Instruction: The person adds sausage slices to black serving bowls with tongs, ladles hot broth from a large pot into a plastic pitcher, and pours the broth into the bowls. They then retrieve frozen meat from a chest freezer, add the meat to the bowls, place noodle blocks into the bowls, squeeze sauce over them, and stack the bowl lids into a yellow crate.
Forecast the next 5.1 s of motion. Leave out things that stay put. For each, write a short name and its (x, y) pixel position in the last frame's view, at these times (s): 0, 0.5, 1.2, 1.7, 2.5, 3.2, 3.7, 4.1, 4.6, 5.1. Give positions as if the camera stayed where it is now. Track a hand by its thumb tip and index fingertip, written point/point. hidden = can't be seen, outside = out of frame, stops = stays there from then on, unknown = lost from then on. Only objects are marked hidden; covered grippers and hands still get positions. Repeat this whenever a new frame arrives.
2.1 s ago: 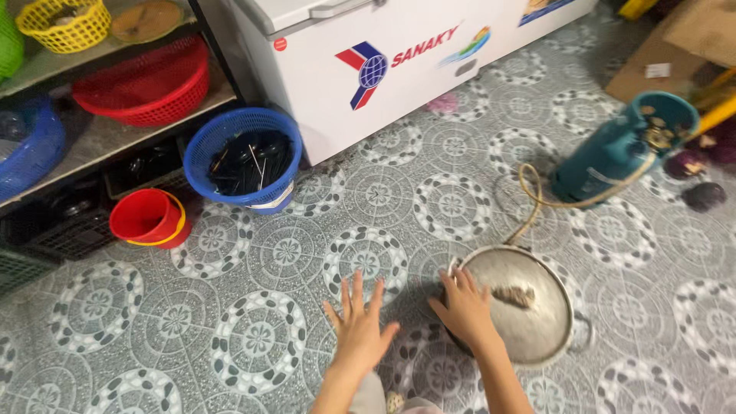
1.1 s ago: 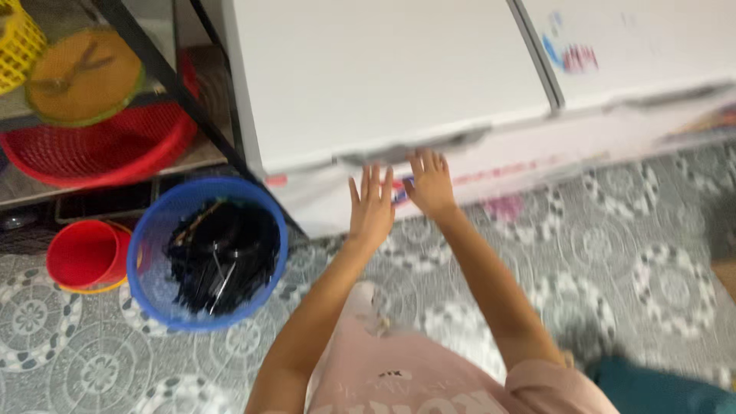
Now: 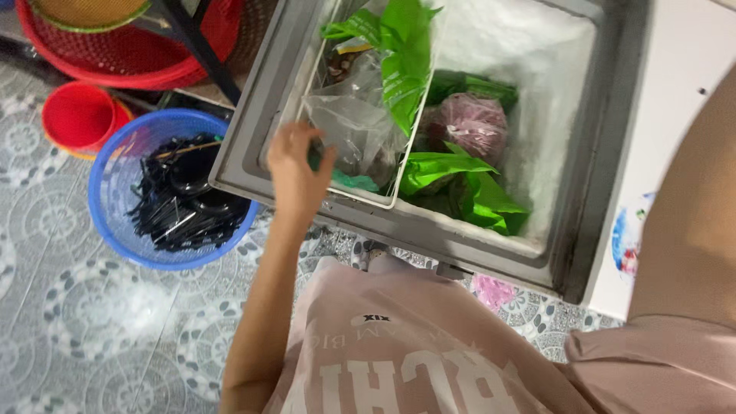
green plastic bag with clear window: (406, 60) (406, 60) (406, 60) (406, 60) (404, 49) (422, 55) (460, 73) (443, 46) (419, 77) (402, 124)
clear plastic bag of food: (354, 124) (354, 124) (354, 124) (354, 124) (354, 124) (361, 93) (352, 60) stops
left hand: (334, 149)/(320, 130) (374, 192)/(361, 172) (398, 189)/(394, 172) (387, 176)/(384, 162) (332, 155)/(329, 143) (358, 113)/(336, 86) (367, 137)/(361, 128) (421, 148)/(410, 105) (418, 119)/(408, 112) (342, 143)/(339, 135)

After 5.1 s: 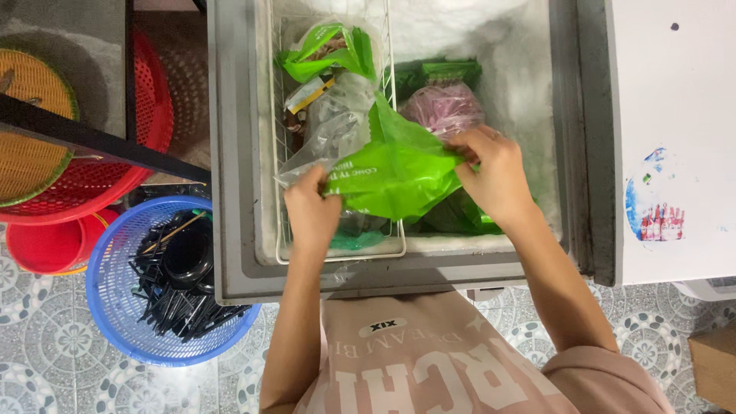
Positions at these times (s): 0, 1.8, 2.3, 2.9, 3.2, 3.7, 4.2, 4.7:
green plastic bag with clear window: (393, 170) hidden (373, 62) stops
clear plastic bag of food: (331, 132) (339, 175) (346, 186) stops
green plastic bag of meat rolls: (466, 215) (466, 215) (466, 215) (473, 203) (469, 197) (452, 187) (462, 191) (457, 192)
left hand: (330, 191)/(324, 185) (325, 227)/(316, 232) (361, 207)/(341, 178) (440, 224)/(437, 196) (458, 221)/(454, 207) (479, 203)/(470, 196) (445, 187)/(451, 178) (442, 187)/(448, 179)

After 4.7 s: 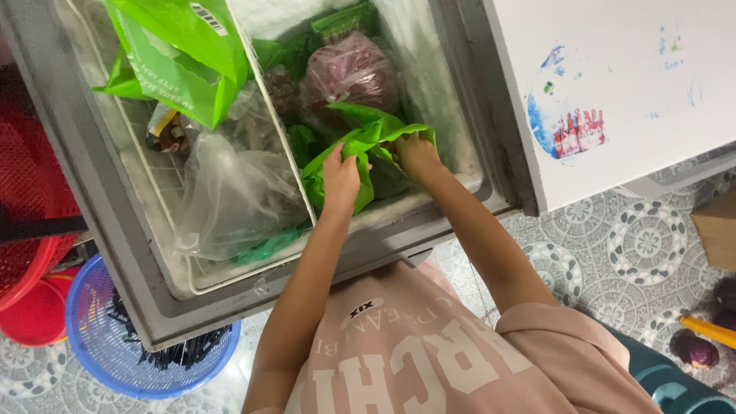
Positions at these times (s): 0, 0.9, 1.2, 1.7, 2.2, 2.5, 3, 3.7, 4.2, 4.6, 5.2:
green plastic bag of meat rolls: (370, 155) (371, 155) (369, 170) (369, 170) (384, 160) (385, 151) (379, 156) (369, 155) (378, 152) stops
larger bunch of frozen meat rolls: hidden (432, 159) (421, 152) (368, 166) (325, 173) (308, 181) (310, 181) (322, 192) (320, 193) (344, 177) (298, 176)
smaller bunch of frozen meat rolls: hidden hidden hidden hidden hidden hidden hidden hidden hidden (460, 159) (342, 125)
left hand: (354, 154)/(360, 143) (356, 165)/(355, 152) (389, 182)/(366, 131) (382, 172)/(371, 147) (332, 170)/(325, 148) (318, 178)/(309, 157) (319, 180)/(310, 158) (330, 191)/(322, 169) (331, 192)/(325, 173) (345, 182)/(356, 154) (302, 196)/(309, 141)
right hand: (389, 149)/(388, 136) (439, 167)/(427, 144) (414, 169)/(415, 137) (387, 207)/(398, 141) (410, 169)/(401, 154) (396, 146)/(389, 129) (392, 139)/(390, 121) (389, 139)/(392, 122) (412, 147)/(418, 131) (449, 174)/(452, 139) (335, 143)/(341, 98)

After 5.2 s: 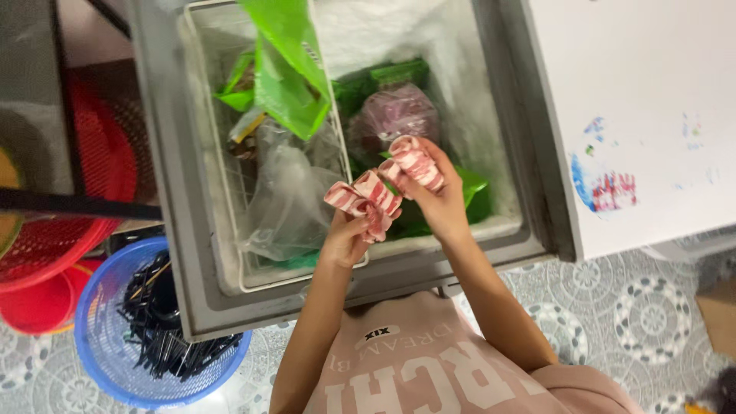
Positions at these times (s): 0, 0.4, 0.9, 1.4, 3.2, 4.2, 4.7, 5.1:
larger bunch of frozen meat rolls: (365, 202) (328, 197) (290, 183) (261, 174) hidden (243, 170) (246, 270) (265, 361)
smaller bunch of frozen meat rolls: (412, 164) (358, 155) (397, 39) outside hidden hidden hidden hidden
left hand: (370, 220)/(375, 174) (325, 213)/(335, 167) (264, 201)/(273, 176) (237, 195)/(257, 153) unknown
right hand: (403, 179)/(414, 142) (349, 169)/(357, 131) (385, 47)/(381, 29) unknown

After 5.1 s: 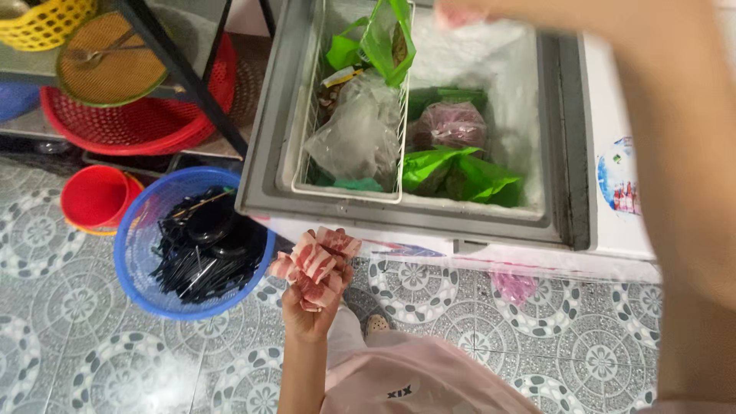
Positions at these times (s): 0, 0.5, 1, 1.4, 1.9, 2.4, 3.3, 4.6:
white chest freezer lid: hidden (449, 81) (422, 127) (442, 100) (442, 100) hidden hidden hidden
larger bunch of frozen meat rolls: (315, 265) (287, 290) (279, 297) (259, 308) outside outside outside hidden
smaller bunch of frozen meat rolls: hidden (399, 167) (378, 248) (338, 233) (82, 340) outside outside hidden
left hand: (292, 288)/(313, 237) (261, 320)/(287, 266) (254, 328)/(278, 272) (237, 337)/(258, 283) outside/(56, 387) outside outside unknown

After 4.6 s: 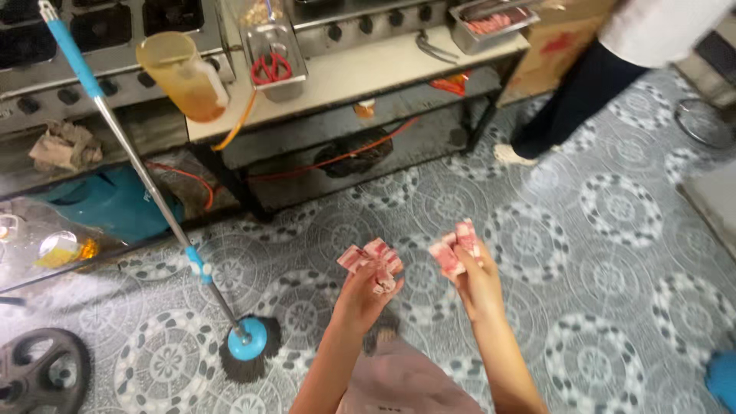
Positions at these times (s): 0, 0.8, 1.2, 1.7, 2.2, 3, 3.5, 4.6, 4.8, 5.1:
larger bunch of frozen meat rolls: (371, 265) (386, 56) outside outside outside outside outside outside outside outside
smaller bunch of frozen meat rolls: (455, 250) outside outside outside outside outside outside outside stops
left hand: (371, 266)/(376, 250) (387, 51)/(390, 51) outside/(408, 0) outside outside outside outside outside outside outside
right hand: (459, 248)/(456, 236) (451, 6)/outside outside outside outside outside outside outside outside outside

